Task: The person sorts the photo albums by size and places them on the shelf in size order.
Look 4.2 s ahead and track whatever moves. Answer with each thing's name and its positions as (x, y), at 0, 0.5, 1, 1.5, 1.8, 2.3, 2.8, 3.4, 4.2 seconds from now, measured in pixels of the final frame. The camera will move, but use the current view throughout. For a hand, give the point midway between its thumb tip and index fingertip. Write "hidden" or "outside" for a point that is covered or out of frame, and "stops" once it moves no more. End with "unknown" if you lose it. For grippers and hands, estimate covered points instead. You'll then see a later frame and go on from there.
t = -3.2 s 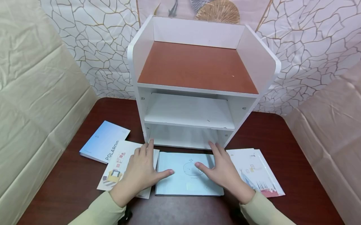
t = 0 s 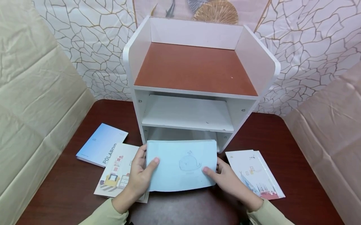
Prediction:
light blue whale album stack: (182, 165) (182, 159) (186, 145) (196, 123) (199, 116) (200, 108) (201, 95) (201, 80) (199, 70)
left hand: (161, 150) (156, 145) (156, 136) (160, 134) (164, 129) (163, 124) (163, 109) (166, 87) (167, 77)
right hand: (207, 162) (210, 155) (216, 143) (226, 127) (233, 120) (235, 118) (246, 111) (242, 93) (239, 84)

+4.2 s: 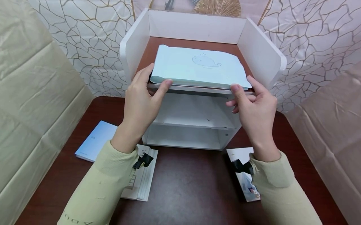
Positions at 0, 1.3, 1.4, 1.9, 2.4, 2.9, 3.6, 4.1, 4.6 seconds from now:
white album stack with yellow armchair cover: (138, 177) (138, 177) (138, 177) (138, 177) (138, 177) (138, 177) (135, 169) (140, 173) (148, 173)
left hand: (167, 73) (152, 137) (150, 139) (136, 146) (130, 151) (130, 154) (129, 155) (136, 156) (138, 153)
right hand: (242, 81) (194, 138) (190, 141) (177, 150) (170, 155) (166, 157) stops

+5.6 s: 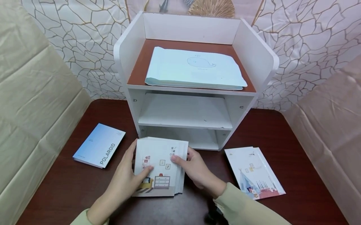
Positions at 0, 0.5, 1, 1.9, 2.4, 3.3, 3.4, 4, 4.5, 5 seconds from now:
white album stack with yellow armchair cover: (160, 167) (174, 147) (174, 147) (169, 136) (167, 130) (165, 119) (164, 117) (163, 111) stops
left hand: (149, 153) (163, 157) (168, 156) (164, 145) (162, 142) (157, 134) (157, 132) (155, 125) (155, 124) (161, 133)
right hand: (176, 152) (190, 136) (191, 133) (185, 147) (187, 144) (185, 134) (184, 133) (183, 131) (182, 128) (195, 133)

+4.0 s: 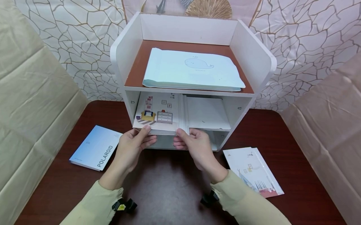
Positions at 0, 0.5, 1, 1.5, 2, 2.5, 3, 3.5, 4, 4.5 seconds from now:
white album stack with teepee cover: (253, 172) (253, 172) (253, 172) (253, 172) (253, 172) (249, 174) (244, 175) (238, 178) (240, 179) (237, 173)
left hand: (153, 126) (153, 126) (159, 134) (186, 157) (209, 166) (223, 173) (227, 177) (229, 179) (229, 179) (226, 175)
right hand: (181, 132) (181, 129) (193, 135) (225, 150) (247, 154) (258, 156) (255, 159) (252, 160) (253, 158) (251, 150)

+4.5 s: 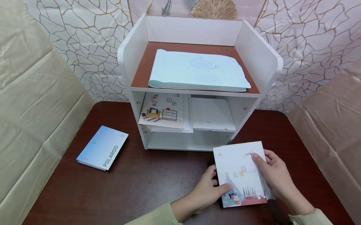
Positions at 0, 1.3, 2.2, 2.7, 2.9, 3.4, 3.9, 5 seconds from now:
white album stack with teepee cover: (243, 174) (211, 154) (210, 134) (211, 129) (211, 128) (211, 124) (210, 118) (208, 115)
left hand: (231, 175) (209, 159) (206, 148) (205, 146) (205, 145) (204, 141) (203, 133) (202, 129)
right hand: (257, 151) (230, 143) (227, 140) (230, 136) (230, 139) (228, 141) (227, 135) (226, 130)

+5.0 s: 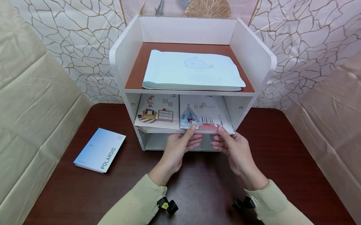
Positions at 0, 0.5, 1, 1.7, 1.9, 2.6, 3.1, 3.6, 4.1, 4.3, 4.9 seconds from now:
small blue Polaroid album stack: (100, 150) (100, 150) (100, 150) (100, 150) (100, 150) (103, 151) (108, 154) (110, 155) (108, 158) (109, 160) (112, 165)
left hand: (199, 129) (192, 140) (164, 151) (113, 138) (104, 137) (106, 147) (109, 148) (110, 150) (108, 152) (110, 153) (110, 157)
right hand: (222, 130) (212, 139) (195, 147) (148, 158) (138, 158) (129, 153) (128, 153) (130, 154) (128, 158) (125, 160) (130, 164)

